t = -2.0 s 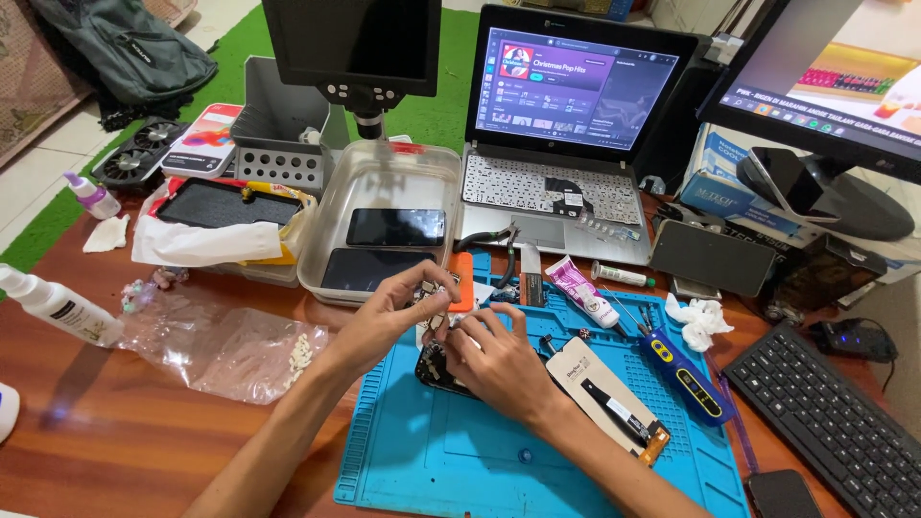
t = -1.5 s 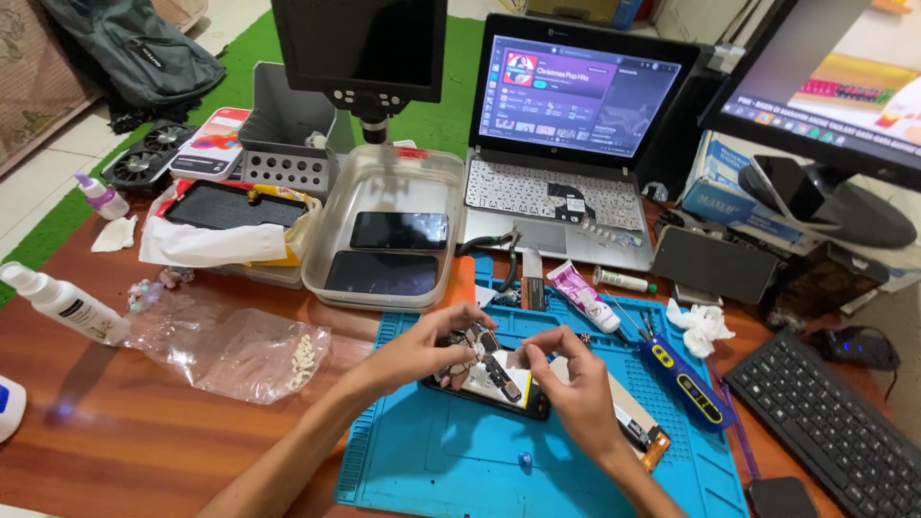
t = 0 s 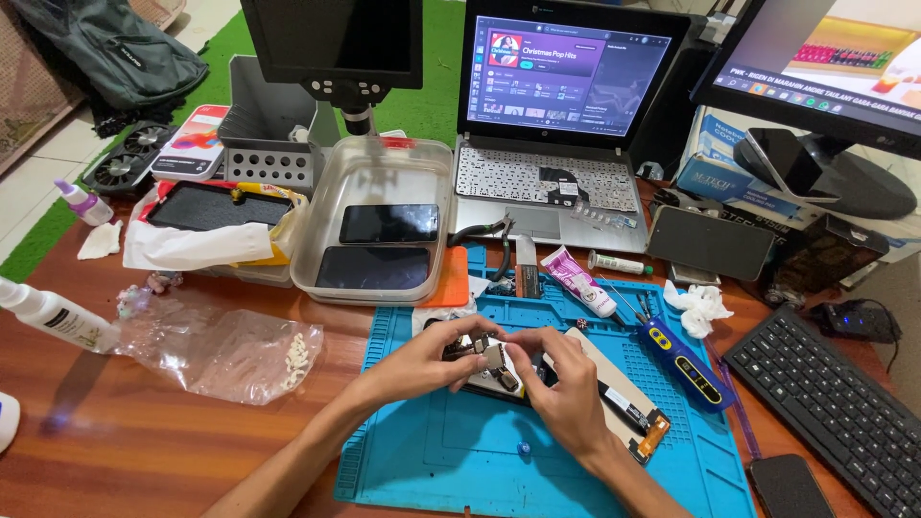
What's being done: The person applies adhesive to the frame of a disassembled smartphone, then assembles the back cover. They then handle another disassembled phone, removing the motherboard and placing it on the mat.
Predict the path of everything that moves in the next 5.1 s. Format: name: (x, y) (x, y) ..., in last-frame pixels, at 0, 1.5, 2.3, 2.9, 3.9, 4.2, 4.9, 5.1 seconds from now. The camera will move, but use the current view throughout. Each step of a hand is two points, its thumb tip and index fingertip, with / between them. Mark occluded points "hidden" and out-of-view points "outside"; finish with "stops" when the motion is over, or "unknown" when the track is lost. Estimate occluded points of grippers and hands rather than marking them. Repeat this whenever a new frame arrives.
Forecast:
phone motherboard: (478, 353) (483, 351) (462, 435) stops
open phone body with battery: (497, 383) (497, 383) (497, 383) (482, 363) (489, 370) (478, 385) (535, 338) (558, 343)
left hand: (490, 357)/(508, 341) (502, 367)/(511, 342) (451, 303)/(464, 308) (458, 314)/(462, 316) stops
right hand: (507, 353)/(506, 344) (501, 358)/(504, 374) (479, 400)/(481, 404) (477, 395)/(489, 334) (470, 407)/(486, 340) (466, 432)/(477, 355) (547, 375)/(551, 325) (555, 379)/(568, 330)

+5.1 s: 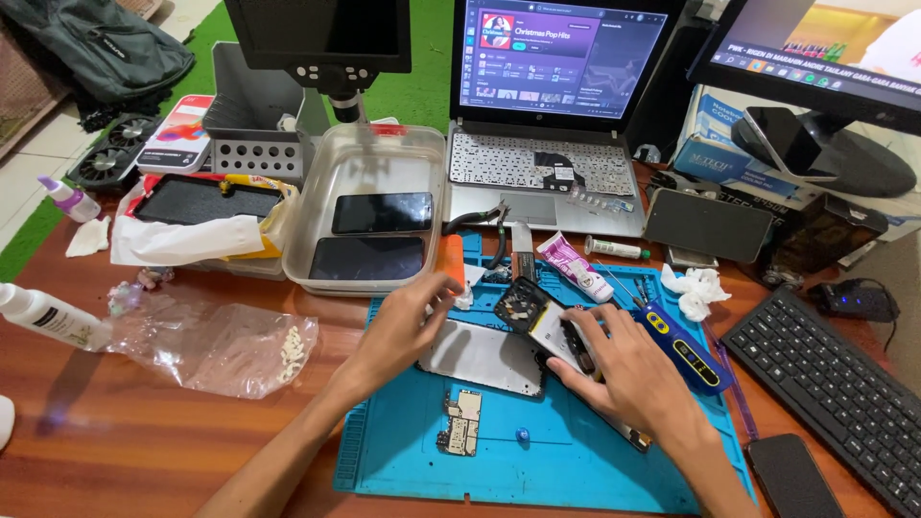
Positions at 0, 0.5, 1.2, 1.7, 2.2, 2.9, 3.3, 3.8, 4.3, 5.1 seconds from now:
open phone body with battery: (554, 329) (574, 357) (607, 366) (615, 368) stops
gray phone frame with black rim: (482, 357) (482, 357) (493, 355) (497, 337) (504, 322) (507, 322) (509, 324) (504, 319) (514, 313) (499, 353)
left hand: (454, 303)/(461, 299) (428, 285)/(436, 278) (484, 379)/(491, 325) (495, 373)/(498, 307) (492, 364)/(495, 287) (482, 336)/(440, 240) (484, 340)/(442, 241) (496, 362)/(510, 334) (496, 357)/(516, 319) (470, 325)/(486, 307)
right hand: (553, 365)/(565, 316) (569, 401)/(587, 334) (584, 408)/(629, 349) (540, 393)/(544, 305) (550, 384)/(559, 302) (552, 395)/(576, 311) (552, 399)/(575, 313) (539, 396)/(570, 309) (544, 373)/(568, 299) (559, 400)/(550, 332)

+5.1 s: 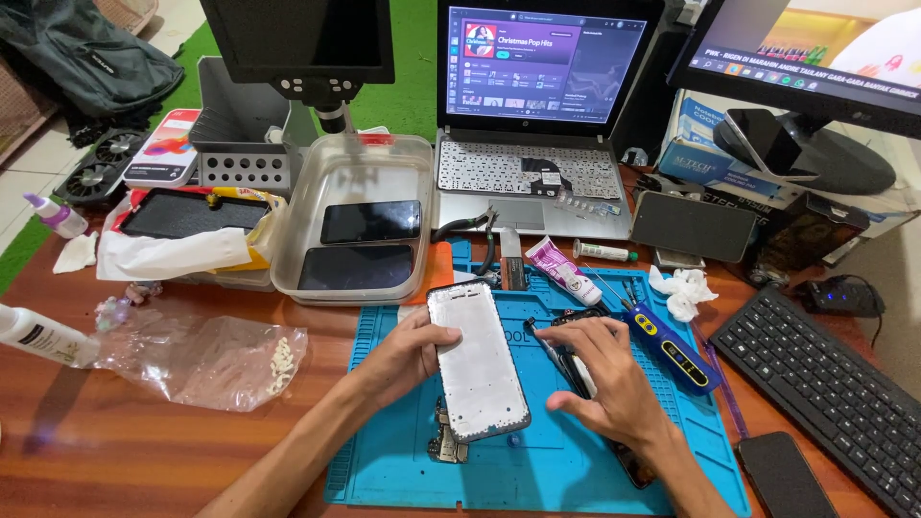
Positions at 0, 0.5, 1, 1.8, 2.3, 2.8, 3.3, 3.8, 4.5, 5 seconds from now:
gray phone frame with black rim: (478, 360) (477, 361) (468, 368) (460, 362) (467, 316) (418, 279) (394, 265) (382, 260) (395, 262) (394, 264)
blue rotary glue remover tool: (672, 348) (672, 348) (672, 348) (672, 348) (672, 348) (658, 337) (659, 319) (538, 398) (535, 402) (533, 403)
left hand: (459, 331)/(475, 313) (457, 334)/(472, 317) (457, 337)/(473, 322) (463, 337)/(491, 353) (487, 345)/(509, 326) (450, 309)/(445, 274) (431, 300)/(421, 269) (422, 294)/(430, 290) (421, 291)/(406, 255) (422, 293)/(414, 264)
right hand: (548, 405)/(539, 336) (557, 369)/(548, 332) (558, 349)/(563, 324) (539, 384)/(544, 365) (514, 400)/(519, 382) (617, 327)/(654, 301) (627, 315)/(656, 290) (520, 375)/(498, 358) (510, 385)/(506, 358) (502, 388)/(502, 370)

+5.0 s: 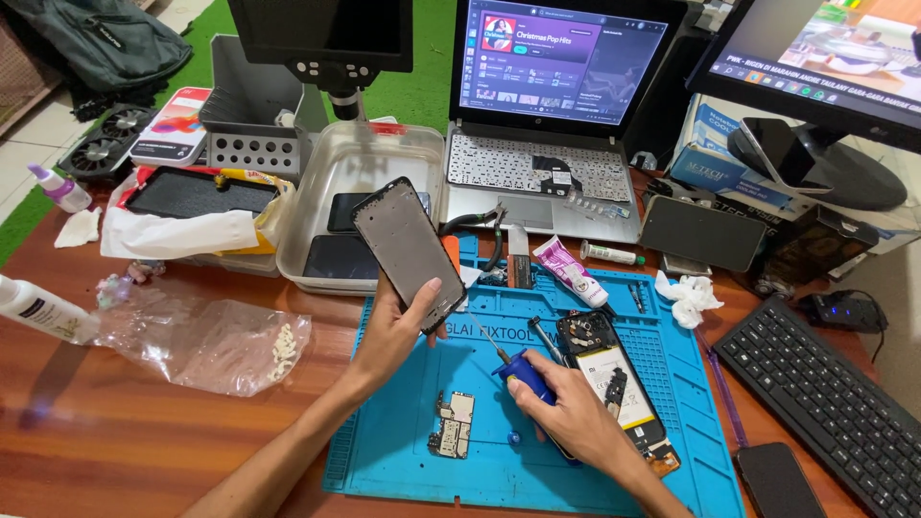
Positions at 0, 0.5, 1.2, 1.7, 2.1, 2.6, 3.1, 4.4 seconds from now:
gray phone frame with black rim: (409, 255) (415, 257) (417, 258) (389, 239) (407, 254) (414, 287) (490, 359) (432, 354)
blue rotary glue remover tool: (541, 401) (539, 402) (537, 405) (541, 403) (542, 404) (547, 401) (579, 393) (553, 411)
left hand: (436, 286)/(428, 257) (440, 290)/(424, 248) (440, 291)/(428, 250) (414, 268)/(415, 237) (440, 288)/(428, 248) (441, 295)/(439, 276) (455, 354)/(506, 322) (443, 323)/(482, 302)
right hand: (511, 385)/(509, 367) (508, 385)/(507, 366) (500, 391)/(499, 384) (518, 377)/(519, 346) (520, 374)/(510, 378) (530, 371)/(510, 356) (578, 365)/(542, 347) (527, 372)/(505, 375)

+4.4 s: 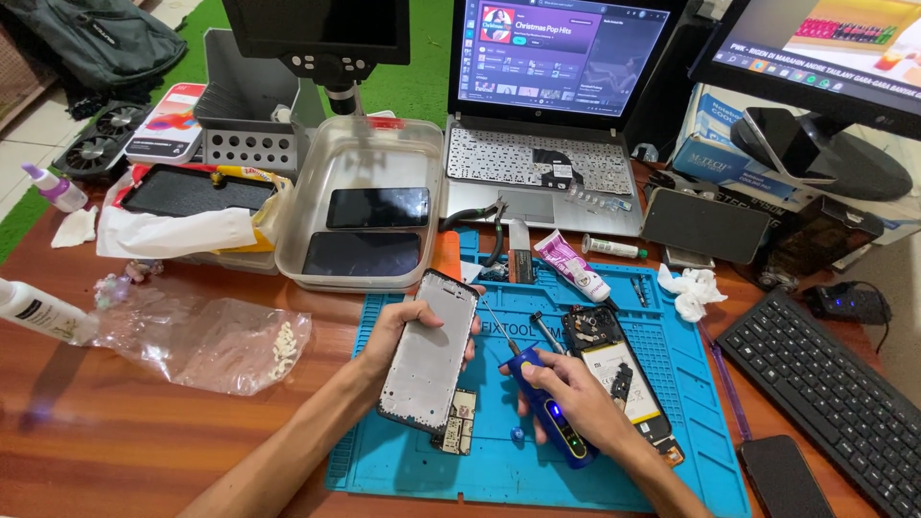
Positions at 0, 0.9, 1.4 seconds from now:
gray phone frame with black rim: (429, 351) (416, 356) (405, 356)
left hand: (439, 321)/(479, 298) (427, 330)/(480, 304) (421, 330)/(479, 315)

